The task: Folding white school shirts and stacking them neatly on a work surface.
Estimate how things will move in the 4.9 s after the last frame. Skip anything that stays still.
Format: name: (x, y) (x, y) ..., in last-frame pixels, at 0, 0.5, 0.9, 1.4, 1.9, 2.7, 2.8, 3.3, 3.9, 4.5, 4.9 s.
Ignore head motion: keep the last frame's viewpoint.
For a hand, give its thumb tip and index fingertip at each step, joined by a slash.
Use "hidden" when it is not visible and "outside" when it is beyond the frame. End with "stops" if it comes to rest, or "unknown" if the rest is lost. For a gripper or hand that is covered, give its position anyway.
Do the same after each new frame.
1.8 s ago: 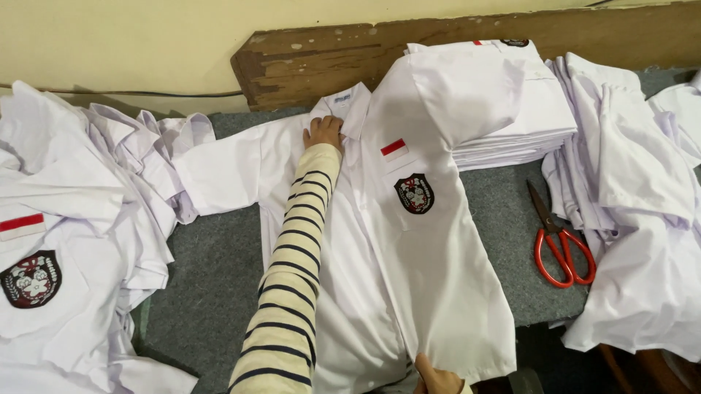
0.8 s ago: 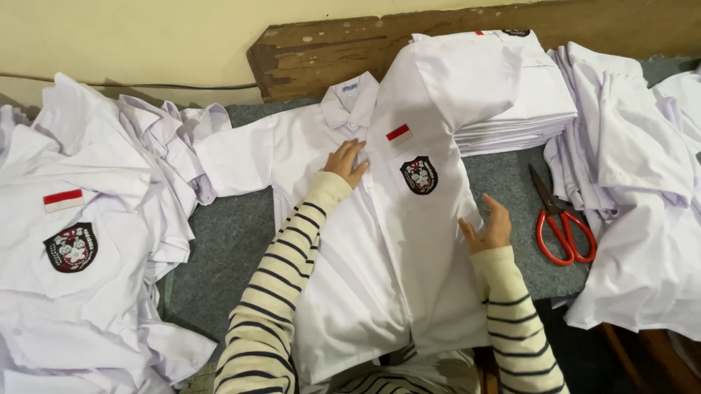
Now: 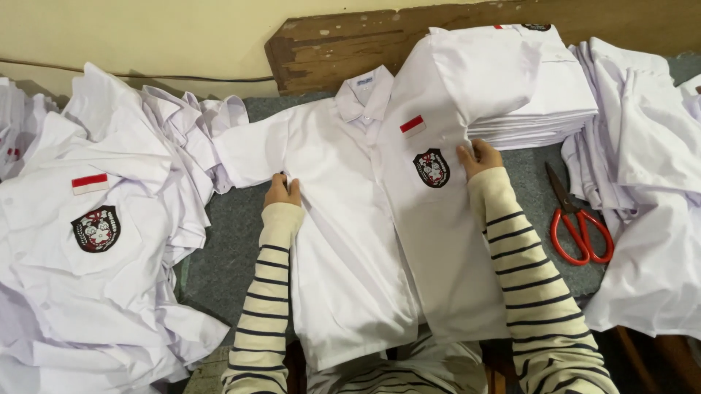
white school shirt with badge: (382, 201) (377, 156) (378, 167) stops
left hand: (295, 180)/(287, 183) (265, 138)/(258, 142) (324, 159)/(319, 151) (375, 168)/(371, 162) stops
right hand: (460, 146)/(465, 144) (465, 74)/(474, 73) (389, 153)/(396, 146) (382, 163)/(385, 160) (385, 163)/(386, 158) stops

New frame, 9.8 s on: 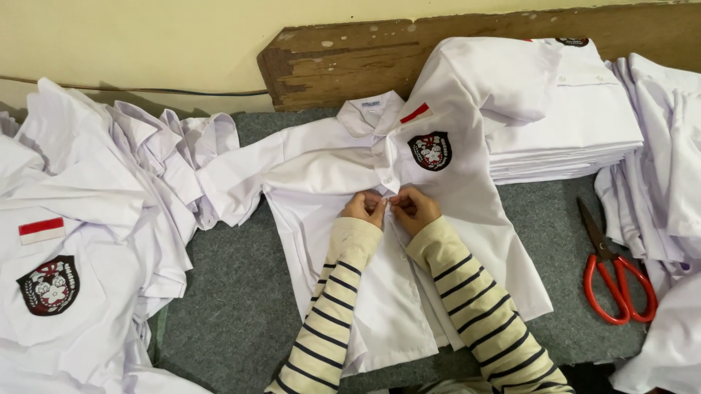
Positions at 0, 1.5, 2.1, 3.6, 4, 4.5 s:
left hand: (385, 201)/(380, 202) (383, 203)/(377, 204) (384, 203)/(379, 204) (383, 188)/(362, 169) (365, 188)/(349, 165) (293, 197)/(270, 196)
right hand: (393, 208)/(394, 200) (392, 211)/(395, 201) (394, 202)/(397, 199) (404, 247)/(394, 223) (418, 211)/(421, 193) (463, 178)/(480, 177)

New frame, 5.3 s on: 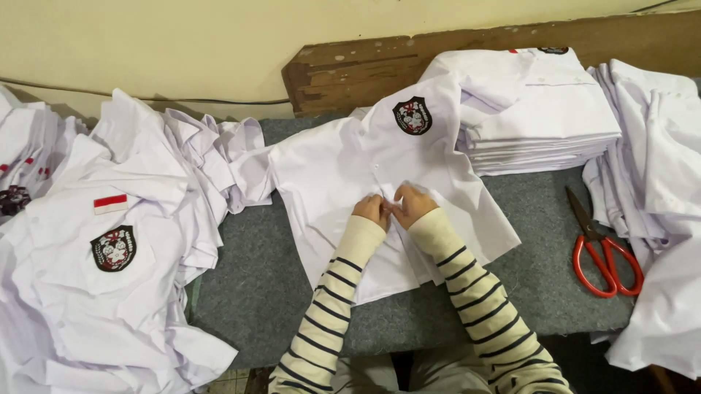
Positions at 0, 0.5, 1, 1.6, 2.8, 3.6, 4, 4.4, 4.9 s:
right hand: (392, 206)/(400, 196) (402, 213)/(405, 211) (400, 210)/(399, 210) (398, 209)/(401, 201) (400, 210)/(407, 195) (398, 216)/(405, 195) (390, 212)/(400, 197) stops

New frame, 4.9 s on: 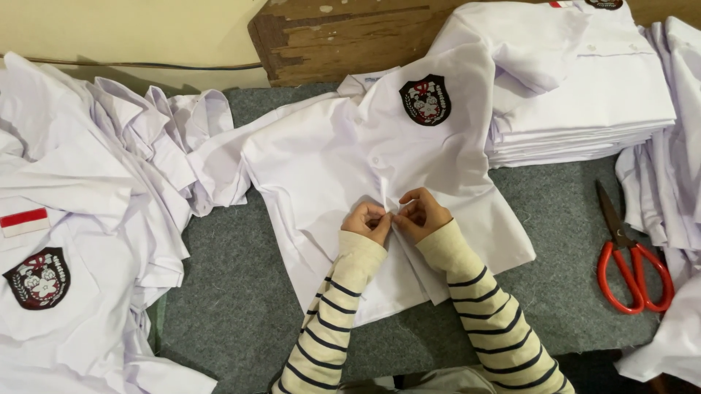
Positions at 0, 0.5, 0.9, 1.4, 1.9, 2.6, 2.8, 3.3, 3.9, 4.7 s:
white school shirt with badge: (377, 163) (377, 164) (377, 165) (376, 165) (376, 165) (377, 164) (377, 165) (377, 166) (380, 182) (378, 194)
left hand: (388, 213)/(383, 213) (391, 212)/(383, 210) (390, 211)/(383, 211) (387, 212)/(381, 214) (387, 212)/(380, 213) (389, 215)/(372, 203) (389, 216)/(370, 207) (396, 223)/(382, 213) (359, 298)/(334, 284) (327, 357)/(292, 330)
right hand: (394, 220)/(403, 204) (396, 221)/(400, 208) (395, 226)/(398, 208) (394, 225)/(399, 212) (394, 224)/(399, 213) (394, 222)/(397, 213) (394, 219)/(396, 213) (397, 215)/(399, 213) (435, 277)/(443, 272) (425, 314)/(425, 303)

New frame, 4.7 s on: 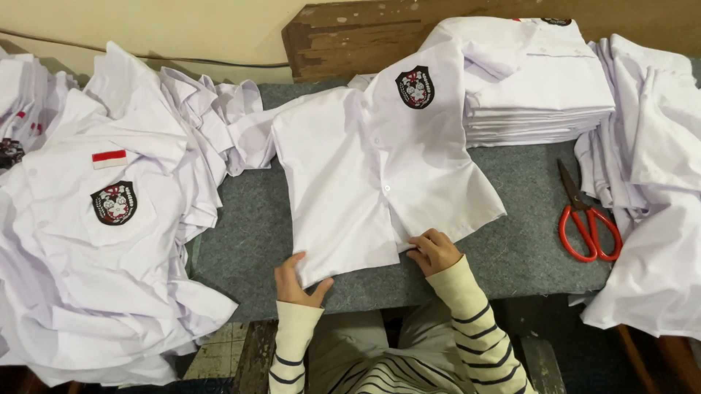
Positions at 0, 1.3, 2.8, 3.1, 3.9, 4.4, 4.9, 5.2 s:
white school shirt with badge: (376, 148) (382, 166) (384, 176) (385, 176) (386, 176) (387, 176) (387, 195) (388, 193)
left hand: (330, 278)/(302, 256) (292, 300)/(296, 285) (396, 324)/(412, 288) (400, 323)/(415, 281) (402, 295)/(411, 282) (399, 288)/(406, 285) (335, 311)/(331, 298) (301, 300)/(283, 301)
right hand: (412, 251)/(412, 240) (397, 277)/(392, 268) (400, 243)/(400, 244) (444, 240)/(446, 242) (506, 249)/(508, 257) (506, 248)/(504, 259) (512, 284)/(515, 278) (501, 272)/(504, 282)

